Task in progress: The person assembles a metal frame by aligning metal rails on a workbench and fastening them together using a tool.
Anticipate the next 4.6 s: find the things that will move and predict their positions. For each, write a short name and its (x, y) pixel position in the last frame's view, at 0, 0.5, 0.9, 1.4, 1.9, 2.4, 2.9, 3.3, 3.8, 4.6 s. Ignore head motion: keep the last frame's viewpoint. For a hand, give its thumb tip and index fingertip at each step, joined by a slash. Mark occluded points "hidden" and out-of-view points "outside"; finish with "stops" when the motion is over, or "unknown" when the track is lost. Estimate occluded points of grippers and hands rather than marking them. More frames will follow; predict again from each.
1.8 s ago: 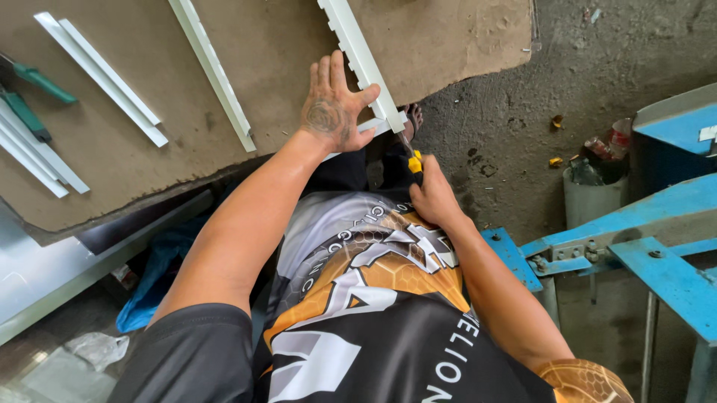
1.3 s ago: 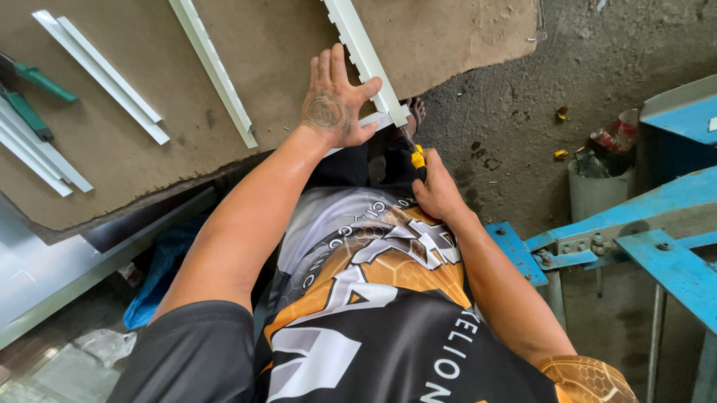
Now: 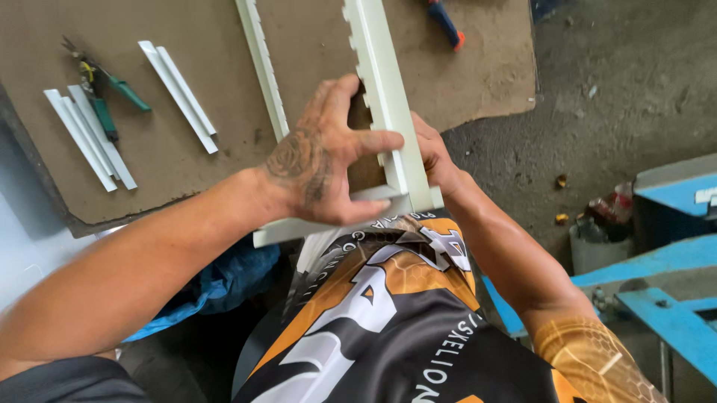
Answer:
long white notched metal rail: (379, 73) (362, 31) (349, 51) (357, 63) (354, 56) (352, 53) (352, 51) (354, 52) (348, 50) (311, 16)
short white metal rail: (342, 219) (360, 160) (364, 141) (366, 136) (366, 134) (367, 134) (367, 134) (366, 133) (366, 136) (317, 178)
yellow-handled pliers: (421, 164) (439, 163) (425, 165) (410, 156) (409, 153) (413, 152) (412, 152) (408, 152) (407, 154) (479, 86)
left hand: (376, 203)/(399, 139) (385, 146)/(392, 100) (372, 139)/(376, 101) (373, 136)/(377, 99) (373, 136)/(377, 98) (374, 135)/(378, 98) (374, 136)/(378, 98) (374, 135)/(378, 96) (373, 135)/(377, 98) (333, 170)/(347, 135)
right hand: (389, 174)/(379, 138) (430, 173)/(431, 139) (425, 184)/(434, 172) (409, 179)/(422, 169) (400, 163)/(417, 159) (406, 164)/(422, 158) (403, 164)/(421, 156) (400, 166)/(418, 158) (400, 165)/(417, 157) (391, 72)/(441, 9)

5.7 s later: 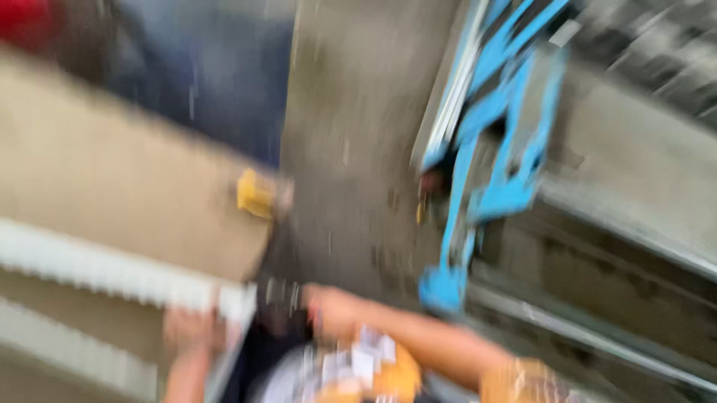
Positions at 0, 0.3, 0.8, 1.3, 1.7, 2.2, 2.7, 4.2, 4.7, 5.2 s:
long white notched metal rail: (112, 272) (124, 251) (180, 272) (193, 273) (194, 271) (191, 273) (191, 272) (197, 271) stops
short white metal rail: (227, 358) (238, 334) (240, 324) stops
tin snips with blue and orange handles: (289, 298) (321, 299) (308, 301) (305, 300) (301, 298) (304, 297) (303, 293) (308, 296) stops
right hand: (321, 328)/(303, 307) (340, 325)/(321, 300) (330, 324)/(312, 304) (328, 323)/(315, 308) (324, 323)/(305, 305) (326, 319)/(310, 304) (324, 315)/(313, 304) (331, 317)/(317, 303) (332, 319)/(319, 305) (332, 319)/(320, 308)

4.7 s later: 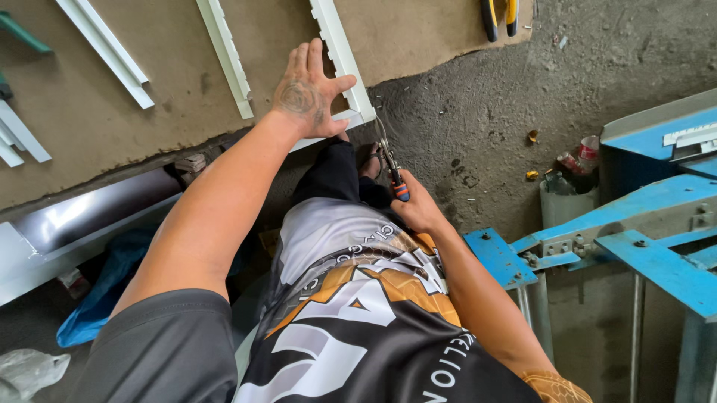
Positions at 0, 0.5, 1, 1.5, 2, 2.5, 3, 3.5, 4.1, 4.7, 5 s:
long white notched metal rail: (337, 39) (340, 43) (339, 45) (338, 48) (338, 40) (325, 41) (330, 46) (336, 55) (334, 51) (338, 41) (329, 15)
short white metal rail: (330, 130) (330, 130) (330, 132) (330, 134) (329, 131) (327, 129) (279, 136) (273, 133) (269, 128) (276, 129) (282, 132)
tin snips with blue and orange handles: (393, 167) (392, 165) (393, 166) (392, 165) (393, 163) (440, 146) (429, 133) (427, 135) (424, 133) (438, 14) outside
left hand: (344, 124)/(352, 81) (344, 125)/(353, 82) (343, 127)/(352, 85) (344, 127)/(352, 84) (344, 123)/(352, 80) (338, 123)/(344, 78) (324, 131)/(339, 96) (324, 130)/(340, 96) (322, 129)/(337, 96) (323, 131)/(345, 93) (323, 130)/(343, 91)
right hand: (396, 202)/(394, 180) (396, 202)/(393, 183) (395, 200)/(394, 183) (397, 195)/(398, 178) (397, 193)/(398, 175) (458, 173)/(445, 154) (451, 150)/(428, 128) (443, 152)/(423, 130) (434, 150)/(417, 129) (436, 76)/outside (370, 131)/(376, 122)

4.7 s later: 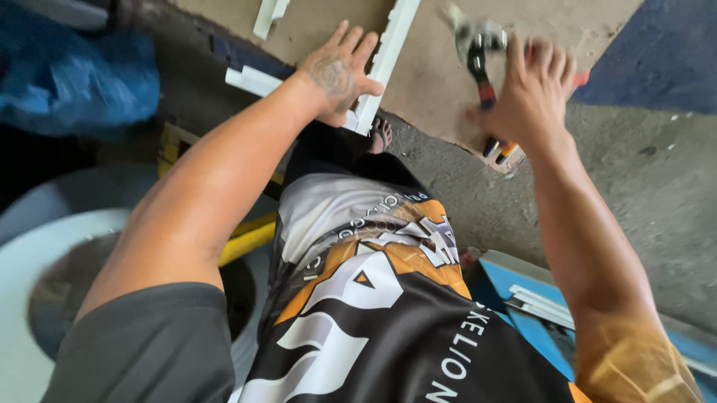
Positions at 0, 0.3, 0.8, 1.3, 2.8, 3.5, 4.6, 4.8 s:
long white notched metal rail: (394, 39) (399, 10) outside outside outside outside outside outside
short white metal rail: (291, 95) (298, 103) (306, 111) (343, 138) (258, 73) stops
yellow-handled pliers: (504, 147) (504, 147) (504, 147) (504, 147) (365, 110) (366, 108) (354, 110) (365, 119)
tin snips with blue and orange handles: (484, 58) (484, 14) stops
left hand: (340, 119)/(377, 92) (342, 120)/(377, 90) (355, 118)/(381, 89) (358, 134)/(387, 104) (309, 97)/(340, 71) (314, 99)/(342, 70) stops
right hand: (471, 120)/(510, 45) (390, 141)/(397, 134) (386, 127)/(390, 127) (427, 142)/(439, 125) (398, 137)/(383, 120) (401, 134)/(395, 124) (405, 152)/(402, 148) (407, 157)/(400, 146)

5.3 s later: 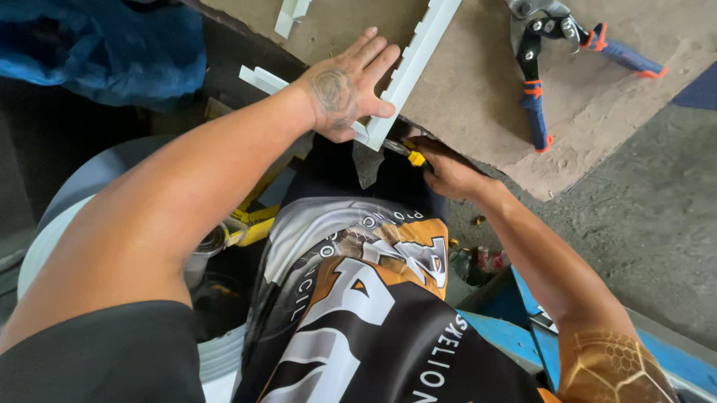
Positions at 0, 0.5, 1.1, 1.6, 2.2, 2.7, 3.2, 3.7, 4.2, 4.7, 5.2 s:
long white notched metal rail: (426, 45) (439, 53) (438, 52) (446, 44) (444, 9) (454, 10) (458, 48) (474, 47) (465, 48) (475, 48) (487, 62)
long white notched metal rail: (294, 11) (294, 11) (294, 11) (294, 11) (294, 11) (294, 11) outside outside outside outside outside
short white metal rail: (305, 103) (317, 105) (322, 106) (324, 101) (324, 106) (334, 123) (340, 170) (365, 173) (366, 185) (370, 180) (374, 184)
yellow-handled pliers: (416, 158) (425, 160) (432, 154) (439, 159) (499, 196) (601, 147) stops
small wooden block: hidden hidden hidden hidden hidden (347, 210) (347, 210) (367, 179) (378, 131) (382, 112) (426, 102)
left hand: (348, 136)/(386, 111) (355, 141)/(397, 117) (362, 140)/(402, 114) (365, 135)/(405, 110) (370, 129)/(406, 99) (368, 142)/(399, 89) (351, 89)/(348, 37) (371, 137)/(391, 110) (389, 128)/(410, 98) (356, 117)/(353, 80) (342, 79)/(331, 61)
right hand: (429, 175)/(409, 145) (427, 175)/(414, 146) (434, 172)/(419, 143) (434, 175)/(423, 152) (495, 182)/(487, 165) (484, 113)/(507, 97) (384, 162)/(434, 150) (421, 163)/(452, 154) (402, 157)/(437, 147) (384, 123)/(403, 114) (389, 188)/(394, 174)

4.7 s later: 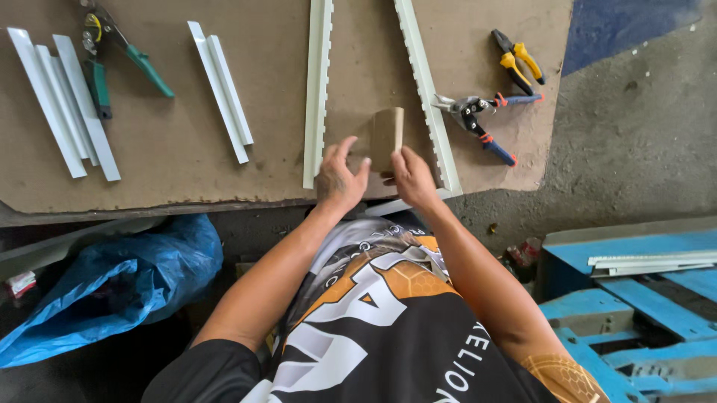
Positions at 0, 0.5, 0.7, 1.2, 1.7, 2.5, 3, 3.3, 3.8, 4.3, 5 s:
long white notched metal rail: (423, 76) (436, 80) (438, 78) (440, 80) (459, 83) (455, 95) (444, 89) (450, 90) (448, 87) (451, 87) (441, 83)
long white notched metal rail: (317, 73) (336, 68) (341, 71) (353, 81) (341, 77) (344, 91) (344, 90) (344, 91) (343, 88) (351, 85) (343, 84)
short white metal rail: (401, 204) (406, 206) (402, 206) (393, 189) (403, 186) (403, 185) (400, 177) stops
small wooden block: (388, 140) (412, 121) stops
left hand: (368, 162)/(354, 139) (343, 145)/(331, 137) (348, 140)/(334, 125) (365, 137)/(354, 126) (354, 140)/(347, 130) (358, 139)/(354, 132) (356, 138)/(351, 129) (358, 136)/(352, 128) (358, 142)/(344, 127) (374, 184)/(373, 164) (357, 179)/(357, 170)
right hand: (389, 156)/(399, 145) (419, 203)/(416, 190) (421, 206)/(415, 196) (410, 186)/(405, 176) (415, 185)/(410, 175) (408, 186)/(407, 177) (406, 180)/(405, 171) (405, 180)/(405, 171) (403, 173)/(403, 165) (405, 173)/(406, 162) (479, 126)/(493, 108)

